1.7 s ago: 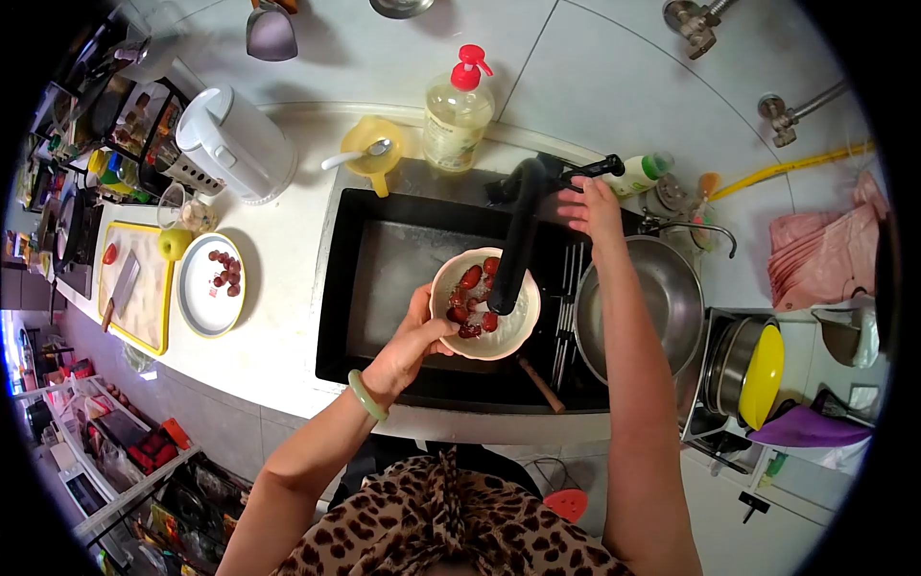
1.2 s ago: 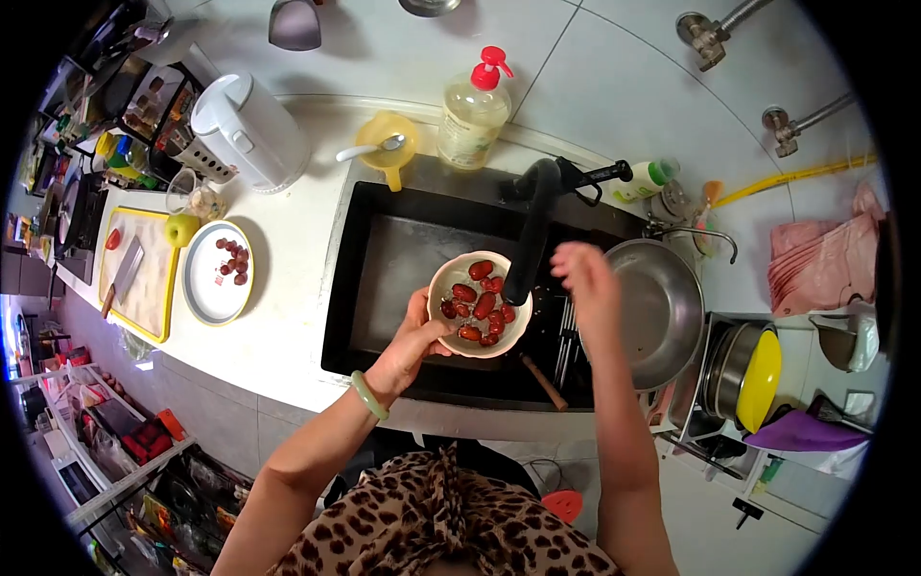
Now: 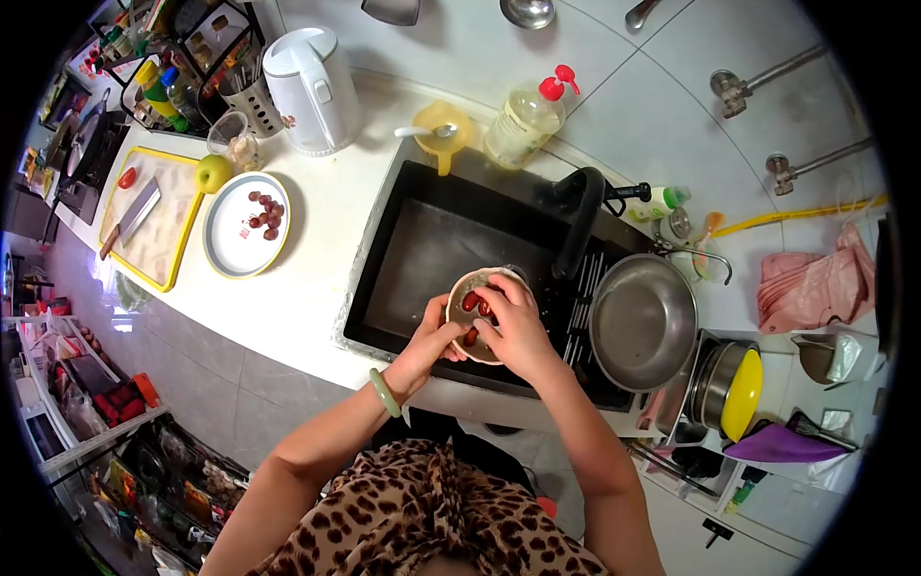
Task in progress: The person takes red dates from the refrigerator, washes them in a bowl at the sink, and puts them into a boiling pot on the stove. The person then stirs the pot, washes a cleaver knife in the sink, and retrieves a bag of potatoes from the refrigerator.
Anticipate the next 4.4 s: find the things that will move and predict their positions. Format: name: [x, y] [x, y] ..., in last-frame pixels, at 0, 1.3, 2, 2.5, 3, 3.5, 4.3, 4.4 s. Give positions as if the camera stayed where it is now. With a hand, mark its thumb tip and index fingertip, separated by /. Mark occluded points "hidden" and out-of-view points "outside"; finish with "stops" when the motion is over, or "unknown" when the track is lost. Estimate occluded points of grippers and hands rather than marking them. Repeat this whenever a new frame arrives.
cream bowl with pink rim: [489, 312] [488, 314] [473, 295] [498, 293] [522, 267] [515, 293] [529, 284] [528, 286]
handful of red dates: [476, 311] [478, 336] [490, 318] [497, 306] [520, 267] [507, 297] [522, 286] [521, 287]
left hand: [464, 324]/[462, 303] [466, 323]/[458, 303] [485, 307]/[462, 277] [485, 291]/[478, 278] [500, 268]/[492, 250] [490, 292]/[485, 273] [506, 283]/[501, 264] [505, 285]/[500, 267]
right hand: [481, 320]/[481, 293] [482, 310]/[479, 293] [475, 291]/[461, 281] [508, 288]/[508, 270] [626, 188]/[611, 190] stops

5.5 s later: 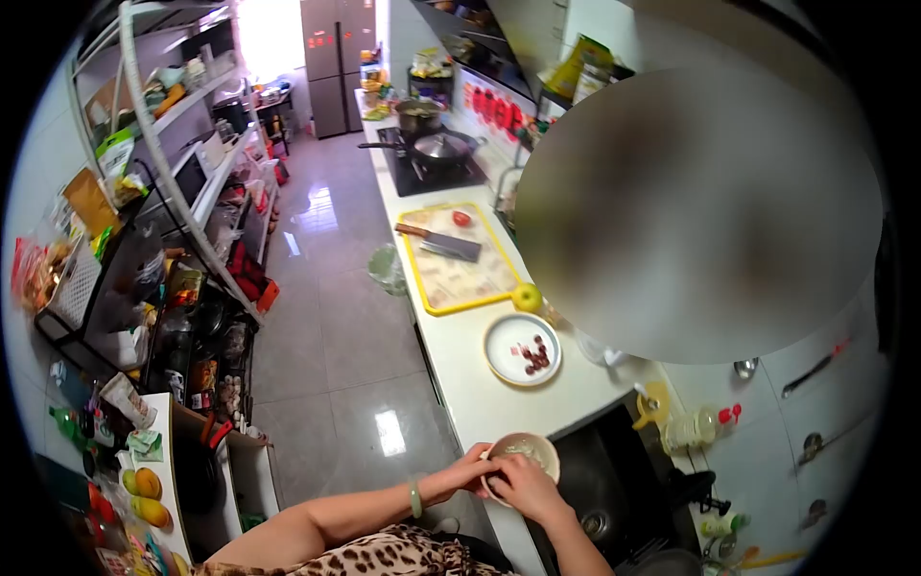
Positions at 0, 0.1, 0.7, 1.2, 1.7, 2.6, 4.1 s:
cream bowl with pink rim: [521, 465] [486, 448] [306, 302] [286, 203] [310, 152] [356, 108] [366, 104]
handful of red dates: hidden hidden [286, 308] [279, 204] [307, 138] [400, 87] [398, 85]
left hand: [499, 462]/[499, 453] [462, 444]/[465, 438] [285, 299]/[295, 306] [273, 202]/[277, 208] [299, 150]/[303, 156] [348, 105]/[352, 111] [359, 100]/[364, 107]
right hand: [494, 481]/[496, 464] [458, 470]/[461, 456] [288, 320]/[292, 313] [278, 211]/[279, 208] [303, 145]/[306, 144] [405, 87]/[409, 88] [364, 102]/[365, 102]

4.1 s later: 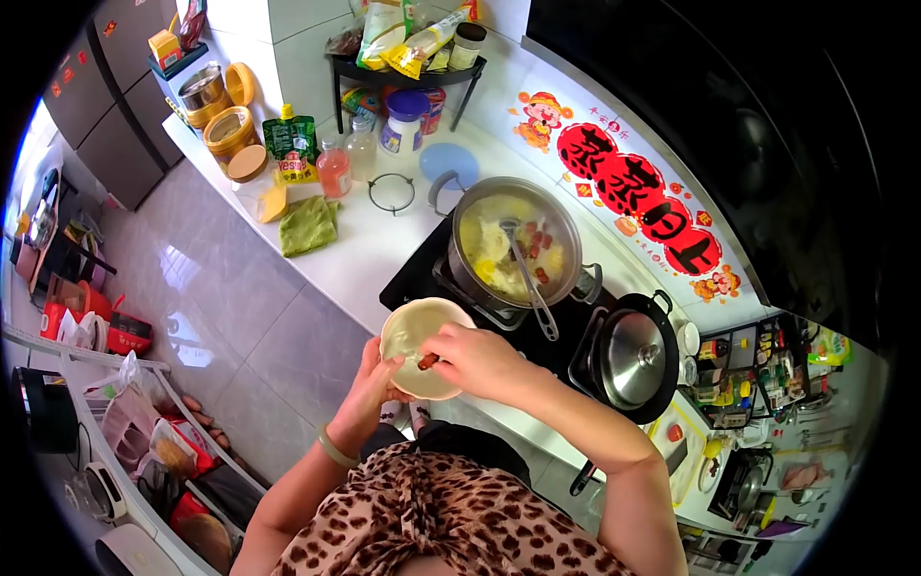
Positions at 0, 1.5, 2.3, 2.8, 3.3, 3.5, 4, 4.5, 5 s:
cream bowl with pink rim: [427, 347] [587, 563] [709, 541] [729, 523] [735, 498] stops
left hand: [399, 354]/[398, 339] [579, 562]/[582, 544] [705, 536]/[701, 528] [727, 521]/[723, 515] [733, 498]/[731, 491] [727, 495]/[722, 492] [721, 480]/[720, 482] [732, 487]/[731, 490] [722, 492]/[713, 490]
right hand: [441, 364]/[429, 351] outside/[605, 573] [696, 557]/[702, 551] [718, 538]/[719, 536] [730, 511]/[730, 508] [724, 503]/[721, 502] [732, 499]/[729, 501] [741, 497]/[737, 496] [737, 496]/[733, 492]

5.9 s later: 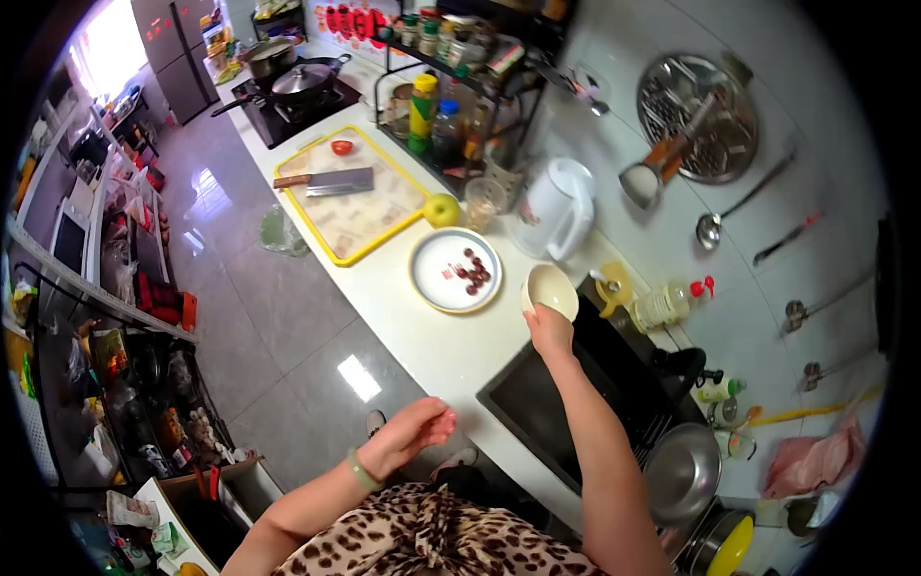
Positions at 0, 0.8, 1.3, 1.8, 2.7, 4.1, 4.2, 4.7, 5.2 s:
steel ladle: hidden hidden hidden hidden [243, 53] [260, 36] [259, 33] [258, 37] [251, 42]
left hand: [440, 403]/[448, 414] [215, 256]/[220, 261] [239, 183]/[250, 184] [175, 153]/[188, 155] [160, 107]/[167, 107] [199, 79]/[204, 80] [199, 79]/[204, 81] [198, 83]/[203, 84] [204, 79]/[209, 81]
right hand: [528, 315]/[538, 321] [518, 285]/[527, 283] [399, 127]/[403, 127] [246, 193]/[248, 195] [239, 64]/[245, 58] [266, 37]/[271, 35] [265, 34]/[269, 32] [260, 41]/[266, 38] [249, 55]/[255, 53]

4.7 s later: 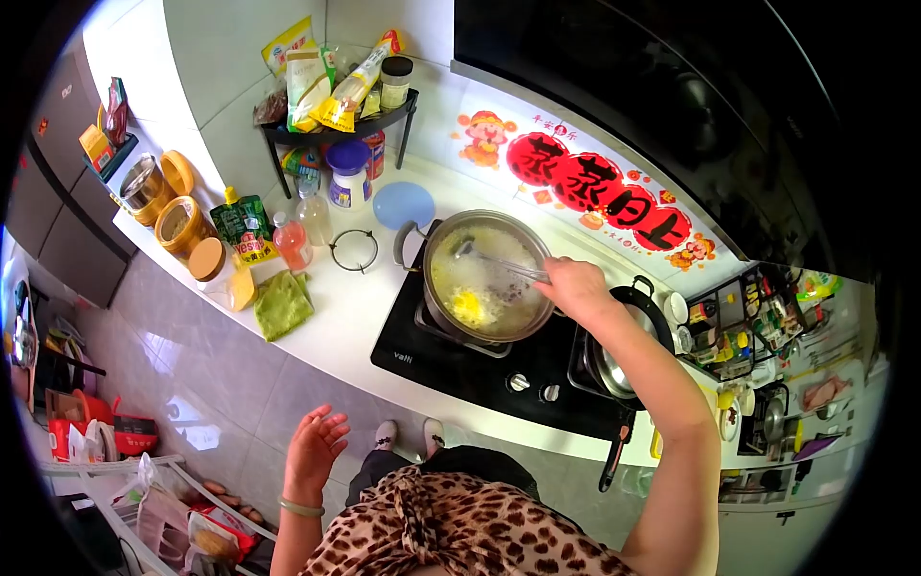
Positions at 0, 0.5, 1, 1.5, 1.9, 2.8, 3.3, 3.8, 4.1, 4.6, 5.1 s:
steel ladle: [509, 266] [553, 310] [535, 320] [462, 321] [462, 321] [525, 314] [527, 317] [509, 303] [517, 294] [537, 298] [540, 308]
green cloth: [283, 305] [283, 305] [283, 305] [280, 295] [347, 394] [525, 410] [520, 382] [494, 380] [556, 376] [533, 411] [533, 410]
left hand: [316, 418]/[326, 408] [342, 406]/[352, 398] [314, 374]/[316, 369] [280, 317]/[279, 315] [310, 370]/[314, 371] [489, 365]/[487, 382] [494, 383]/[488, 392] [522, 414]/[515, 410] [430, 410]/[429, 409] [359, 396]/[361, 400] [358, 400]/[362, 401]
right hand: [541, 288]/[556, 278] [583, 355]/[594, 347] [568, 368]/[580, 340] [514, 409]/[512, 378] [379, 410]/[380, 363] [548, 403]/[528, 396] [552, 364]/[518, 363] [523, 371]/[524, 367] [556, 368]/[572, 360] [559, 394]/[556, 396] [565, 383]/[553, 390]

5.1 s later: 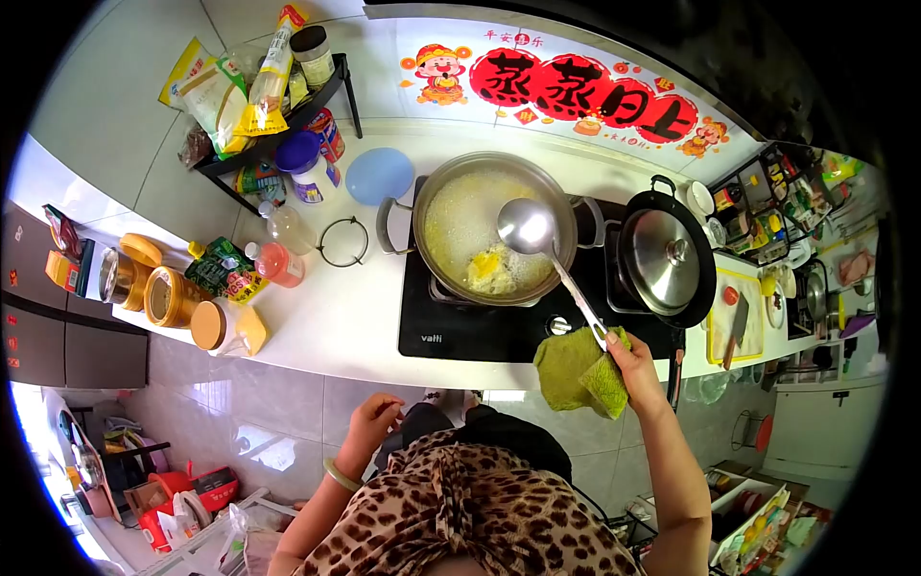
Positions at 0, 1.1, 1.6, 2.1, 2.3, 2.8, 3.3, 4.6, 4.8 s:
steel ladle: [563, 275] [515, 295] [562, 287] [725, 391] [768, 431] [736, 413] [757, 418] [697, 485] [675, 517]
green cloth: [581, 372] [577, 385] [595, 395] [655, 487] [693, 497] [689, 447] [702, 459] [639, 524] [629, 528]
left hand: [398, 406]/[402, 405] [396, 404]/[401, 401] [400, 395]/[404, 394] [452, 379]/[455, 379] [501, 384]/[503, 384] [574, 422]/[571, 422] [580, 401]/[577, 398] [559, 326]/[555, 317] [558, 326]/[556, 318]
right hand: [610, 334]/[598, 342] [593, 342]/[581, 350] [628, 352]/[607, 362] [704, 473]/[684, 467] [731, 493]/[718, 482] [710, 443]/[706, 446] [734, 456]/[724, 447] [671, 535]/[658, 532] [660, 542]/[651, 538]

